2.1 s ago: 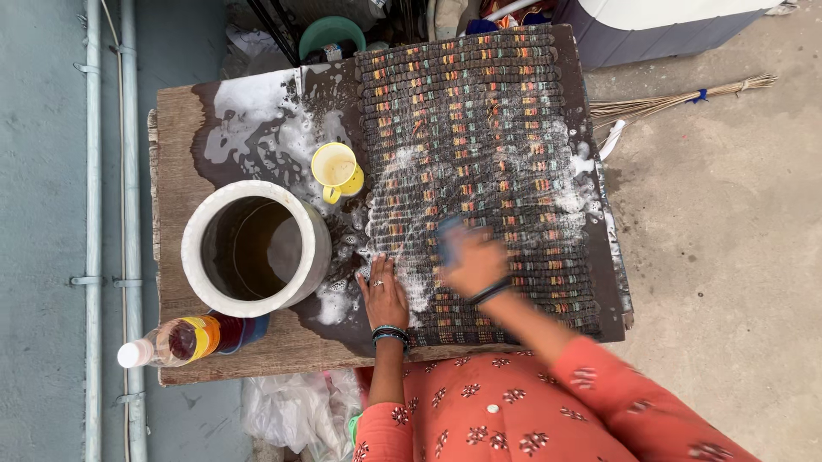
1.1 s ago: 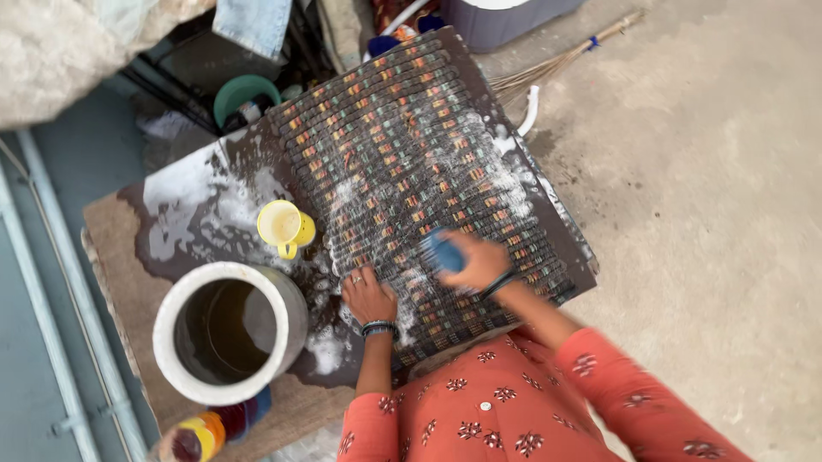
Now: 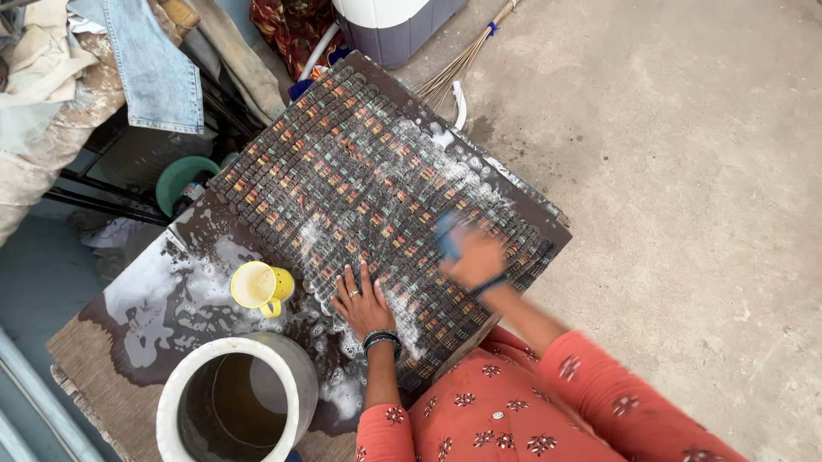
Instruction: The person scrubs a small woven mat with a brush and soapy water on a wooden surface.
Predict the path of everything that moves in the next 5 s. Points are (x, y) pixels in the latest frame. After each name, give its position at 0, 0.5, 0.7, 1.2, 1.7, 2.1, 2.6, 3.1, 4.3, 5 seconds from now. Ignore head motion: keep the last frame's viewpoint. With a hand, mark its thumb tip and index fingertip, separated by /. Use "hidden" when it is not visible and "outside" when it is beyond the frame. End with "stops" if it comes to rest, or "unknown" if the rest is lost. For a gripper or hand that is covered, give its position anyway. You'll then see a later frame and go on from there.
blue scrub brush: (452, 239) (523, 226) (467, 247) (525, 223) (433, 289) (459, 242) (528, 223) (405, 315) (484, 229) (474, 191)
left hand: (376, 281)/(362, 261) (370, 283)/(362, 260) (371, 284)/(361, 261) (368, 288)/(362, 263) (365, 297)/(359, 267) (369, 296)/(360, 270) (361, 292)/(358, 270) (361, 292)/(359, 275) (402, 302)/(367, 287) (379, 306)/(360, 294)
right hand: (445, 263)/(471, 230) (500, 246)/(513, 204) (456, 274)/(466, 234) (503, 241)/(522, 205) (432, 314)/(427, 269) (451, 266)/(473, 232) (506, 244)/(519, 205) (414, 340)/(403, 297) (474, 252)/(491, 217) (462, 222)/(478, 181)

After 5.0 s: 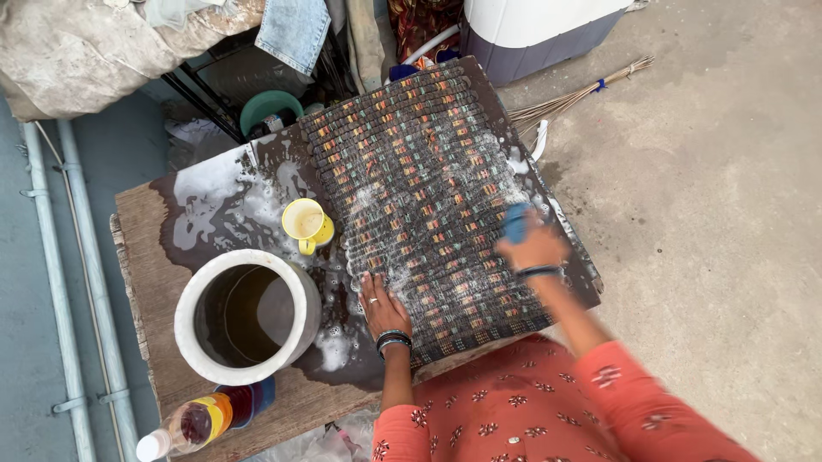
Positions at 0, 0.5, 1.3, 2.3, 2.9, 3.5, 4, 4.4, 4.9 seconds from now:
blue scrub brush: (518, 227) (506, 215) (506, 183) (357, 203) (367, 180) (450, 146) (477, 158) (363, 221) (480, 193)
left hand: (387, 292)/(375, 274) (397, 291)/(372, 269) (397, 280)/(375, 255) (389, 237)/(347, 219) (385, 233)/(356, 217) (381, 229)/(350, 210) (381, 233)/(352, 216) (361, 238)/(349, 222) (384, 264)/(363, 238)
right hand: (495, 251)/(525, 220) (484, 238)/(497, 202) (481, 198)/(501, 168) (360, 224)/(362, 186) (368, 197)/(386, 165) (429, 164)/(470, 147) (455, 172)/(468, 141) (362, 238)/(374, 202) (464, 214)/(492, 185)

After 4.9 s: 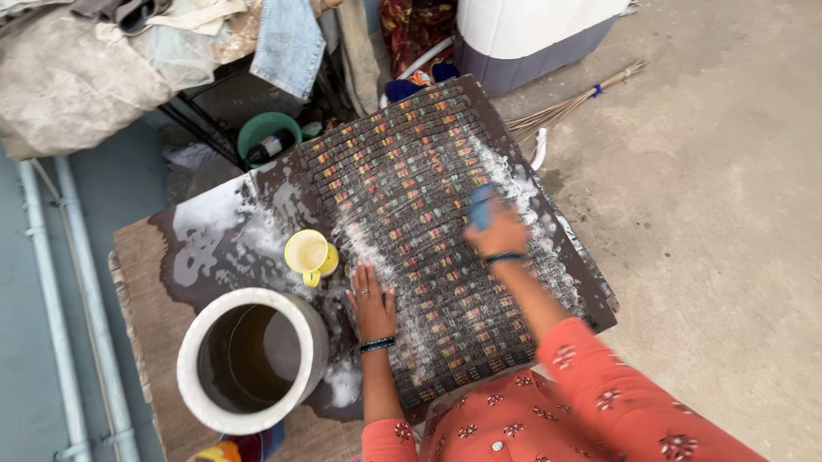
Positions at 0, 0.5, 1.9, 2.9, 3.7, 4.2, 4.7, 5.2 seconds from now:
blue scrub brush: (483, 210) (515, 223) (417, 282) (419, 280) (397, 289) (423, 273) (537, 243) (531, 246)
left hand: (390, 289)/(366, 265) (404, 300)/(373, 276) (393, 299)/(371, 276) (394, 298)/(373, 276) (392, 303)/(375, 276) (399, 302)/(372, 281) (400, 310)/(373, 289) (400, 311)/(376, 289)
right hand: (468, 233)/(495, 202) (493, 238)/(510, 204) (408, 305)/(417, 261) (414, 303)/(418, 257) (396, 306)/(388, 271) (420, 291)/(408, 258) (522, 258)/(526, 217) (514, 264)/(522, 223)

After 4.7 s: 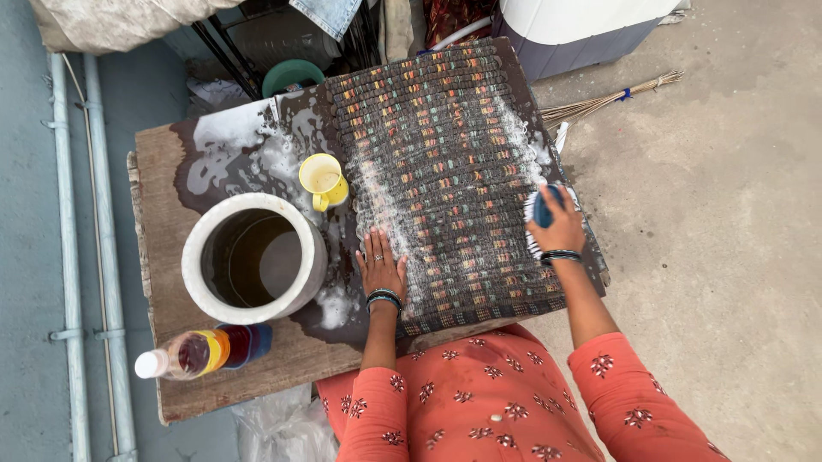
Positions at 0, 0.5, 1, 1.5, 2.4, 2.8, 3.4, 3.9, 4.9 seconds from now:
blue scrub brush: (547, 212) (541, 214) (411, 247) (393, 238) (398, 235) (395, 240) (454, 216) (490, 221) (440, 228)
left hand: (402, 254)/(381, 230) (402, 254)/(383, 229) (404, 258)/(388, 228) (404, 259)/(396, 236) (403, 260)/(393, 237) (401, 262)/(393, 235) (401, 256)/(390, 223) (400, 255)/(386, 225) (455, 244)/(422, 203)
right hand: (529, 225)/(541, 184) (520, 230)/(536, 190) (416, 270)/(401, 236) (402, 267)/(380, 236) (408, 263)/(384, 234) (405, 267)/(380, 240) (441, 235)/(453, 201) (466, 238)/(483, 203) (528, 247)/(545, 222)

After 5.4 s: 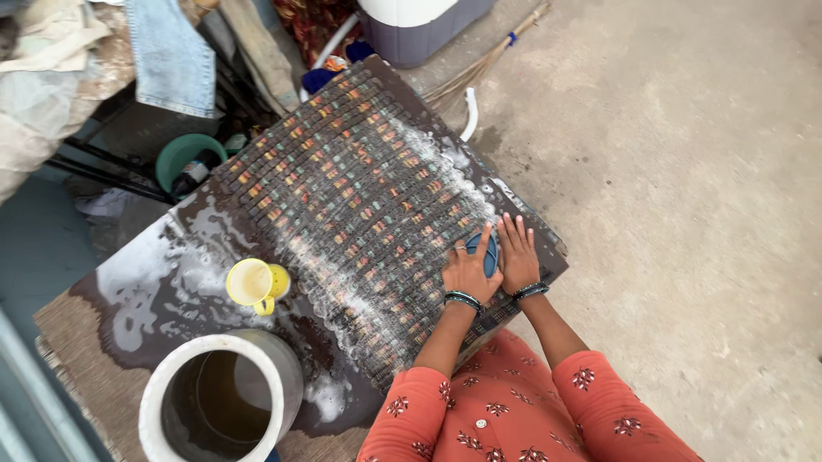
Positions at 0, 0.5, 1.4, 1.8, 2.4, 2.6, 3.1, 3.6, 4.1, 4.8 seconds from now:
blue scrub brush: (482, 255) (374, 243) (364, 278) (343, 323) (356, 337) (339, 337) (352, 359) (281, 219) (315, 255) (332, 270)
left hand: (494, 272)/(485, 221) (391, 257)/(378, 216) (389, 289)/(352, 253) (370, 316)/(310, 309) (351, 367)/(322, 376) (360, 370)/(327, 391) (365, 370)/(324, 387) (372, 372)/(330, 363) (372, 371)/(335, 350) (365, 364)/(337, 350)
right hand: (498, 250)/(501, 220) (451, 239)/(455, 202) (446, 232)/(448, 197) (446, 229)/(448, 194) (362, 346)/(331, 314) (360, 362)/(309, 332) (380, 360)/(327, 369) (305, 243)/(266, 217) (335, 266)/(290, 253) (356, 289)/(305, 271)

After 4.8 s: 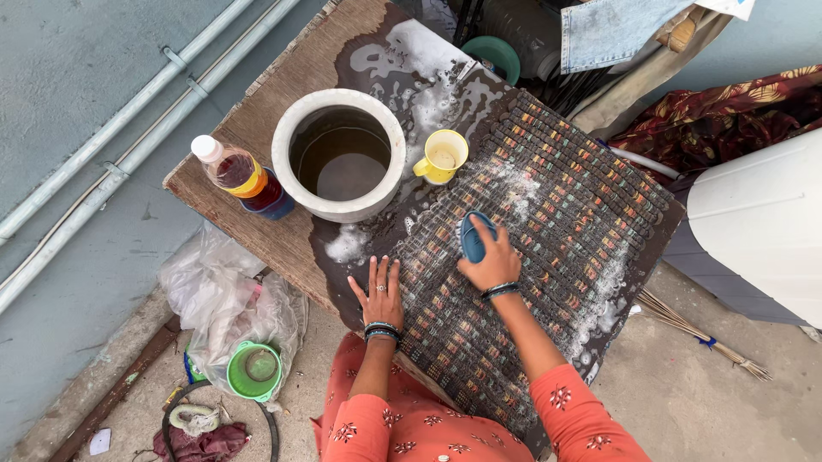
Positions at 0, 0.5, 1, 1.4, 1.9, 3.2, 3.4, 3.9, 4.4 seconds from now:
blue scrub brush: (477, 239) (439, 260) (474, 231) (488, 233) (435, 262) (587, 237) (452, 252) (604, 278) (503, 274)
left hand: (387, 288)/(396, 260) (389, 288)/(384, 254) (389, 283)/(386, 272) (403, 275)/(396, 249) (415, 272)/(410, 238) stops
right hand: (462, 265)/(470, 216) (446, 281)/(430, 237) (472, 256)/(478, 210) (475, 255)/(488, 210) (437, 277)/(458, 241) (557, 247)/(598, 229) (448, 272)/(471, 245) (575, 285)/(614, 264) (487, 284)/(517, 256)

